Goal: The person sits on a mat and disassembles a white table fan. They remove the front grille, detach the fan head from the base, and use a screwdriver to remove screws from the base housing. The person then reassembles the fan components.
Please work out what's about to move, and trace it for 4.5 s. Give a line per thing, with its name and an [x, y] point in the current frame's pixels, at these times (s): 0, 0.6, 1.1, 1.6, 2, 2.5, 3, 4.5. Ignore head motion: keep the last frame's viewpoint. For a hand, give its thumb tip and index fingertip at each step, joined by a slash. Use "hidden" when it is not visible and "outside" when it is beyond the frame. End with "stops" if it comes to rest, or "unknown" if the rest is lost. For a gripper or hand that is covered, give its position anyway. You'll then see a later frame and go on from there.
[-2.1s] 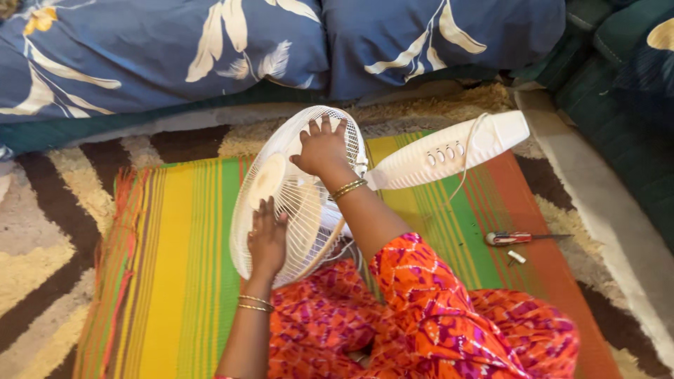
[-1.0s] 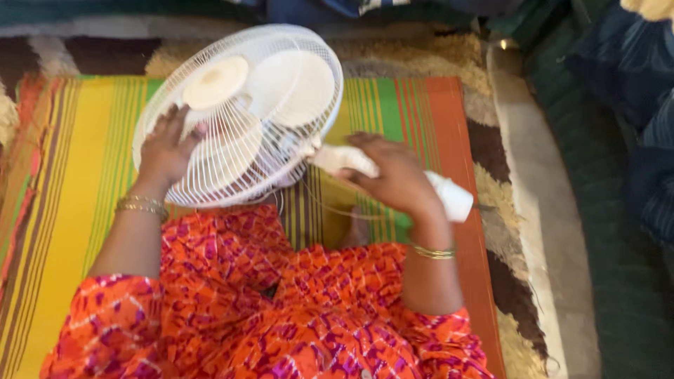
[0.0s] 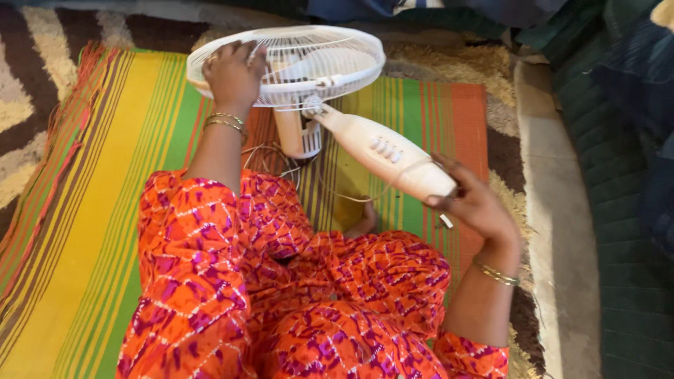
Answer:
white table fan: [314, 103] [308, 89] [282, 97] [273, 115] [270, 134] [275, 153] [274, 139] [207, 76]
white power cord: [272, 163] [263, 161] [274, 169] [140, 132] outside [81, 223] [131, 178] [231, 167]
left hand: [264, 50]/[254, 44] [305, 178]/[277, 155] [303, 178]/[297, 174] [144, 141]/[160, 139] [12, 195]/[49, 187] [11, 155]/[24, 145] outside [184, 152]/[216, 127]
right hand: [427, 202]/[433, 157] [402, 164]/[430, 131] [370, 156]/[403, 128] [355, 158]/[408, 112] [346, 161]/[385, 126] [313, 162]/[329, 129] [313, 152]/[313, 126] [222, 169]/[229, 159]

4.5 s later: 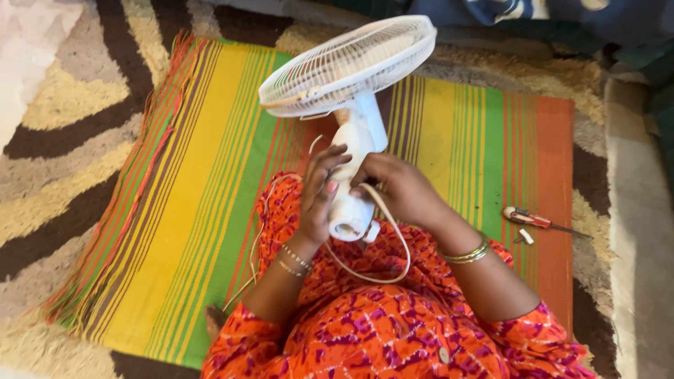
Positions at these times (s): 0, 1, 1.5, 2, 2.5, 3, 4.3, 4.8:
white table fan: [353, 111] [400, 124] [422, 112] [415, 109] [416, 113] [413, 116] [404, 116] [401, 129]
bolt with round white knob: [371, 232] [455, 217] [446, 212] [458, 214] [463, 217] [458, 214] [468, 213] [479, 218]
left hand: [332, 182]/[349, 156] [432, 167]/[445, 168] [424, 160]/[439, 161] [433, 165]/[450, 164] [438, 164]/[451, 165] [433, 165]/[450, 165] [446, 164]/[456, 167] [457, 169]/[463, 172]
right hand: [351, 194]/[358, 186] [461, 212]/[447, 214] [447, 215]/[448, 208] [453, 218]/[440, 219] [450, 223]/[468, 204] [450, 222]/[463, 203] [478, 221]/[469, 200] [483, 218]/[496, 198]

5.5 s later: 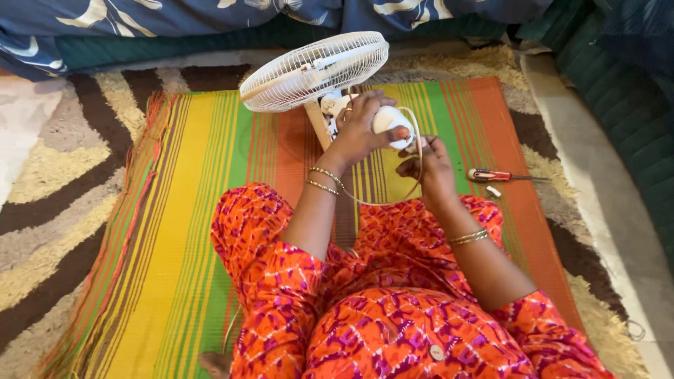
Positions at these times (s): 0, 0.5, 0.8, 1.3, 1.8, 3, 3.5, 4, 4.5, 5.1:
white table fan: [332, 97] [334, 93] [327, 81] [321, 63] [322, 56] [330, 66] [320, 75] [321, 76] [324, 75] [317, 60]
white power cord: [369, 203] [369, 203] [369, 203] [369, 203] [369, 203] [369, 203] [328, 208] [328, 148] [298, 90] [291, 100]
bolt with round white knob: [415, 145] [405, 142] [405, 135] [401, 141] [400, 144] [403, 125] [391, 129] [398, 131] [396, 133] [392, 137]
left hand: [405, 136]/[394, 103] [389, 130]/[377, 97] [385, 123]/[374, 91] [376, 125]/[365, 88] [376, 125]/[366, 86] [362, 171]/[340, 145] [423, 222]/[407, 217] [336, 182]/[340, 180] [314, 101]/[306, 77] [375, 138]/[367, 116]
right hand: [423, 143]/[417, 142] [417, 131]/[402, 141] [421, 130]/[417, 126] [425, 126]/[406, 129] [403, 126]/[394, 141] [403, 124]/[401, 125] [382, 136]/[387, 125] [389, 134]/[395, 127] [403, 128]/[398, 127] [399, 136]/[390, 132]

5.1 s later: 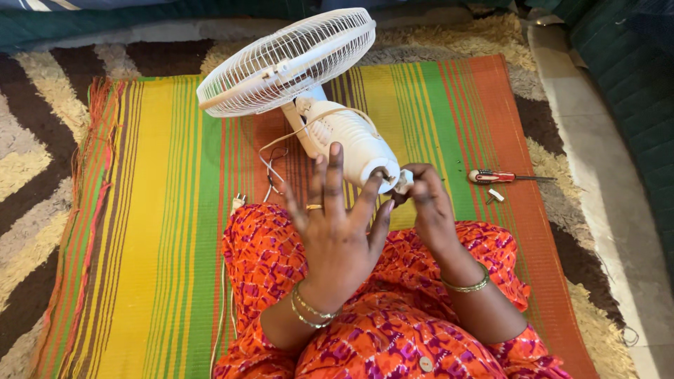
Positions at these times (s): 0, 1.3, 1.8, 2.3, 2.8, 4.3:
left hand: [388, 206]/[378, 175] [376, 209]/[378, 185] [380, 204]/[380, 184] [382, 198]/[380, 180] [386, 198]/[378, 171] [369, 205]/[375, 182]
right hand: [414, 183]/[400, 172] [401, 191]/[402, 172] [404, 203]/[418, 183] [415, 201]/[419, 177] [406, 201]/[415, 176] [476, 184]/[418, 182]

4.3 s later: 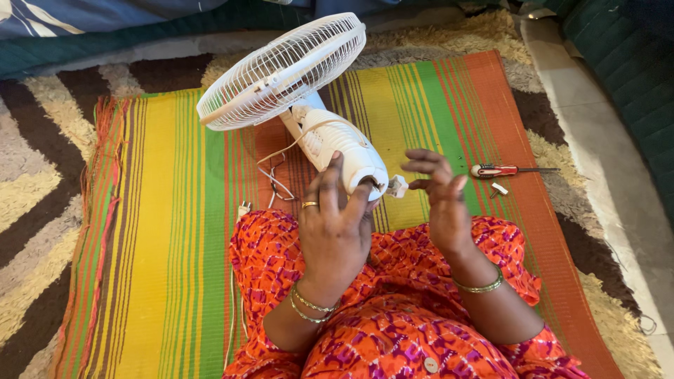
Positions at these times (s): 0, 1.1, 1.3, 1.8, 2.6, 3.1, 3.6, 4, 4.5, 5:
white table fan: [305, 109] [304, 105] [303, 105] [303, 106] [302, 106] [305, 102] [303, 102] [307, 102] [310, 105] [320, 74]
bolt with round white knob: [398, 186] [394, 191] [396, 190] [404, 191] [406, 193] [409, 192] [404, 194] [424, 171] [428, 177] [402, 195]
left hand: [363, 206]/[368, 183] [360, 211]/[362, 190] [362, 211]/[364, 190] [366, 215]/[375, 184] [370, 216]/[379, 187] [375, 212]/[378, 185] [379, 213]/[377, 184] [385, 212]/[382, 184] [405, 218]/[396, 184] [351, 179]/[312, 145]
right hand: [467, 181]/[412, 182] [435, 252]/[420, 237] [434, 186]/[410, 171] [422, 195]/[416, 176] [426, 194]/[425, 168] [399, 199]/[410, 203] [418, 174]/[390, 187] [418, 182]/[429, 168] [425, 175]/[429, 170] [483, 188]/[488, 179]

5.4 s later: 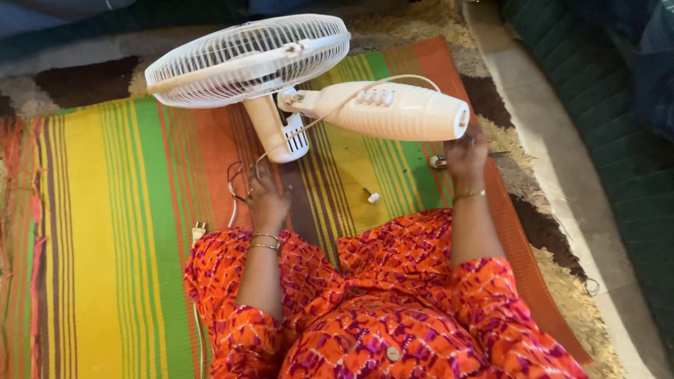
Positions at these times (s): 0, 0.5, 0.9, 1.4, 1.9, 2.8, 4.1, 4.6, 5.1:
white table fan: [290, 93] [335, 89] [339, 100] [336, 94] [328, 86] [283, 142] [248, 108] [241, 106] [238, 108]
screw with flat white wing head: hidden hidden hidden hidden hidden [376, 245] [278, 116] [264, 111] [265, 118]
left hand: [292, 186]/[258, 159] [299, 188]/[278, 157] [300, 187]/[286, 165] [303, 150]/[277, 136] [306, 153]/[281, 143] [272, 154]/[295, 143] [214, 173]/[230, 154] [219, 172]/[239, 150] [223, 173]/[235, 148]
right hand: [470, 124]/[471, 121] [509, 147]/[502, 139] [491, 163]/[478, 154] [495, 164]/[482, 160] [501, 152]/[501, 154] [346, 226]/[366, 221] [287, 111]/[279, 115] [266, 105]/[271, 108] [274, 122]/[268, 113]

